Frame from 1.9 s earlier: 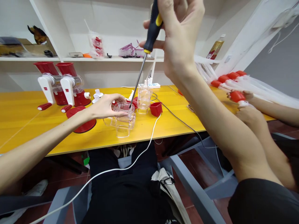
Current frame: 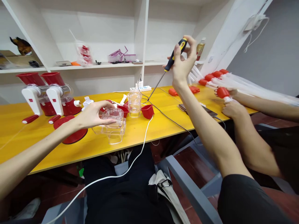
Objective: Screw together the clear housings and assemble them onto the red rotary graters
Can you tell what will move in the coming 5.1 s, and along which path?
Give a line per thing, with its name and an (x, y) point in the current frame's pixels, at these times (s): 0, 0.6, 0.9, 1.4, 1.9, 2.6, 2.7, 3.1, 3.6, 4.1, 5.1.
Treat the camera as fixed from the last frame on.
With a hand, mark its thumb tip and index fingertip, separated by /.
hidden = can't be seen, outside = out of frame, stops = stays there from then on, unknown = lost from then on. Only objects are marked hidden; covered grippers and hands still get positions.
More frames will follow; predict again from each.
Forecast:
black and yellow screwdriver: (168, 67) (166, 80) (170, 86) (169, 92) (170, 92) (181, 91) (181, 91) (180, 92) (169, 66) (128, 59) (113, 53)
left hand: (116, 121)/(114, 109) (117, 120)/(115, 109) (117, 119)/(115, 110) (115, 119)/(115, 110) (114, 120)/(111, 109) (114, 119)/(113, 108) (116, 119)/(114, 108) (121, 115)/(121, 105) (126, 111)/(117, 107) stops
right hand: (175, 46)/(181, 40) (171, 68)/(177, 60) (179, 77)/(188, 68) (177, 87)/(183, 78) (180, 86)/(186, 79) (198, 87)/(212, 78) (198, 86)/(211, 80) (203, 87)/(218, 81) (210, 40)/(232, 21) (134, 13)/(142, 2) (90, 5)/outside

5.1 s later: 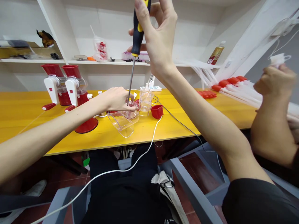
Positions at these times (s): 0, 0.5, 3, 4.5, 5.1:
black and yellow screwdriver: (136, 50) (168, 38) hidden (183, 99) (167, 80)
left hand: (137, 109)/(130, 104) (134, 110)/(126, 103) (130, 113)/(131, 107) (128, 115)/(126, 101) (115, 113)/(125, 102)
right hand: (126, 2)/outside outside unknown

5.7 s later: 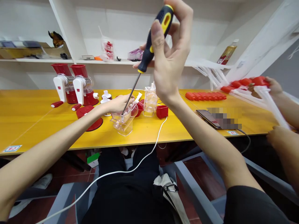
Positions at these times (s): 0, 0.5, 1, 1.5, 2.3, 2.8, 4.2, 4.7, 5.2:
black and yellow screwdriver: (143, 67) (123, 60) (134, 52) (145, 57) (147, 70) (154, 67) (144, 60) (128, 60) (130, 61)
left hand: (134, 101)/(134, 103) (126, 96)/(130, 97) (116, 110)/(121, 104) (120, 119)/(125, 101) (123, 117)/(123, 101) (118, 118)/(121, 101) (114, 114)/(115, 103) (114, 114)/(117, 103) (115, 114)/(118, 105)
right hand: (158, 18)/(168, 3) (110, 7)/outside outside (162, 6)/outside (168, 31)/(183, 3) (181, 28)/(195, 12) (156, 14)/outside (127, 17)/outside (109, 16)/outside

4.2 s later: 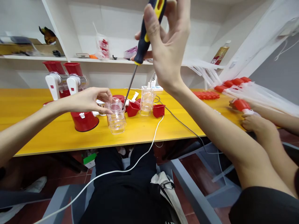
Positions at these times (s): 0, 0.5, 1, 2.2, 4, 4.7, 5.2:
black and yellow screwdriver: (139, 58) (123, 58) (125, 60) (124, 58) (133, 54) (135, 54) (139, 55)
right hand: (151, 11)/outside (121, 14)/outside (103, 12)/outside (127, 5)/outside (129, 18)/outside (138, 17)/outside (144, 20)/(153, 3)

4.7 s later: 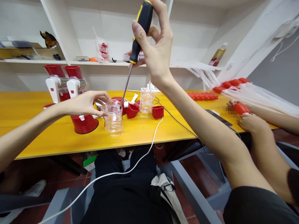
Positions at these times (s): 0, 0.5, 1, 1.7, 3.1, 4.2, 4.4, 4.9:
black and yellow screwdriver: (134, 58) (138, 59) (142, 59) (141, 60) (123, 62) (121, 62) (125, 61) (131, 60)
left hand: (108, 115)/(112, 105) (112, 116)/(115, 106) (116, 114)/(115, 104) (109, 112)/(114, 102) (116, 114)/(114, 104) stops
right hand: (136, 24)/(145, 3) (142, 27)/(150, 10) (145, 28)/(156, 14) (142, 29)/(154, 13) (116, 26)/outside (115, 20)/(117, 0) unknown

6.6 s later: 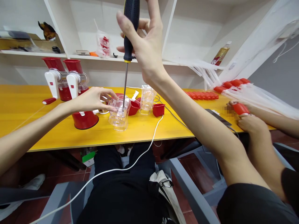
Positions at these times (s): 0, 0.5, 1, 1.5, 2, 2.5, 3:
black and yellow screwdriver: (128, 57) (124, 56) (127, 56) (125, 57) (125, 56) (132, 57) (138, 47)
right hand: (117, 17)/outside (122, 15)/outside (130, 11)/outside (127, 11)/outside (121, 17)/outside (130, 24)/(140, 1) (132, 13)/outside

